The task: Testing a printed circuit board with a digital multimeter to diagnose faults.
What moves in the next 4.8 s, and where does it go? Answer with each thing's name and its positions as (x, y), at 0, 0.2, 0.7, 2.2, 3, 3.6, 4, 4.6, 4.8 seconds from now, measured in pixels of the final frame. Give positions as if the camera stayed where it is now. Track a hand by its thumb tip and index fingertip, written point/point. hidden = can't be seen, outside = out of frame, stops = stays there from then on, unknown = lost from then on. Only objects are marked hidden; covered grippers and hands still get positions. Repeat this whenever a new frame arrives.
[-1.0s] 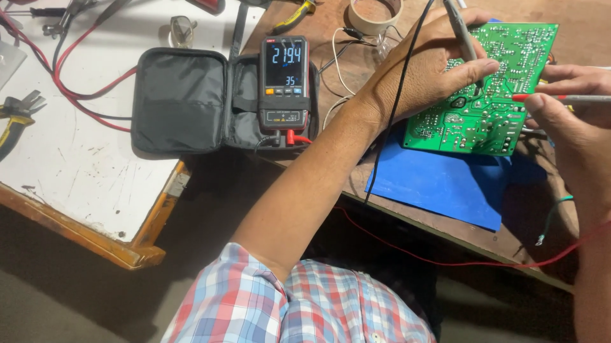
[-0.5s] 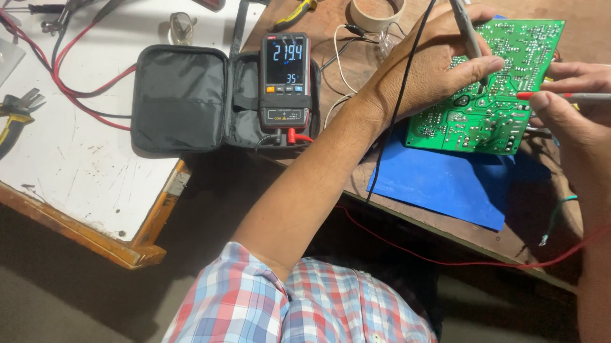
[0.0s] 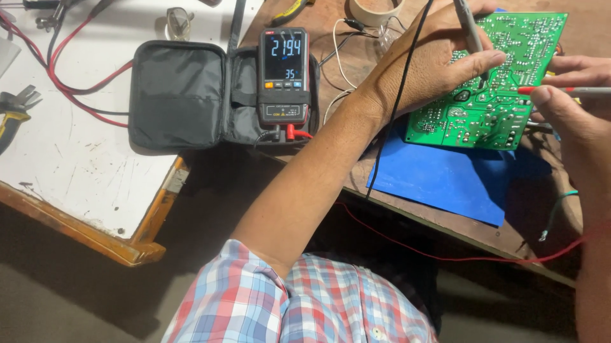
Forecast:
green and cream printed circuit board: (487, 81) (485, 81) (485, 82) (486, 81) (486, 84) (485, 89) (485, 91) (542, 131) (560, 161)
grey test probe with black lead: (470, 28) (468, 26) (468, 28) (470, 27) (468, 29) (472, 22) outside (460, 120) (441, 204)
red and grey test probe with red lead: (573, 91) (573, 90) (575, 93) (580, 90) (597, 94) outside outside outside outside
left hand: (501, 57)/(491, 57) (502, 57)/(491, 61) (502, 59)/(490, 62) (503, 58)/(490, 55) (503, 58)/(491, 57) (506, 54)/(493, 51) outside/(429, 41) (517, 127)/(533, 75) (488, 220)/(516, 158)
right hand: (537, 84)/(540, 79) (534, 85)/(542, 82) (529, 86)/(527, 84) (533, 84)/(529, 81) (537, 88)/(550, 88) (545, 95)/(550, 91) outside outside outside

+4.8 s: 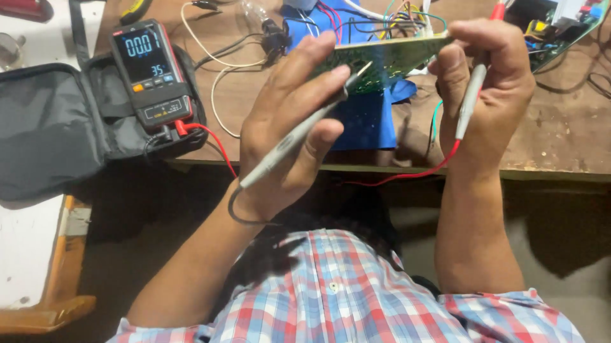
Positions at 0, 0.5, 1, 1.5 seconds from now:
green and cream printed circuit board: (382, 65) (363, 120) (355, 124) (350, 119)
grey test probe with black lead: (298, 133) (298, 227) (293, 236) (286, 228)
red and grey test probe with red lead: (476, 78) (465, 162) (457, 168) (457, 161)
left hand: (332, 131)/(342, 71) (334, 228)/(341, 179) (331, 233)/(339, 188) (324, 229)/(334, 178)
right hand: (447, 46)/(457, 35) (434, 144)/(447, 140) (428, 154)/(443, 148) (432, 145)/(447, 138)

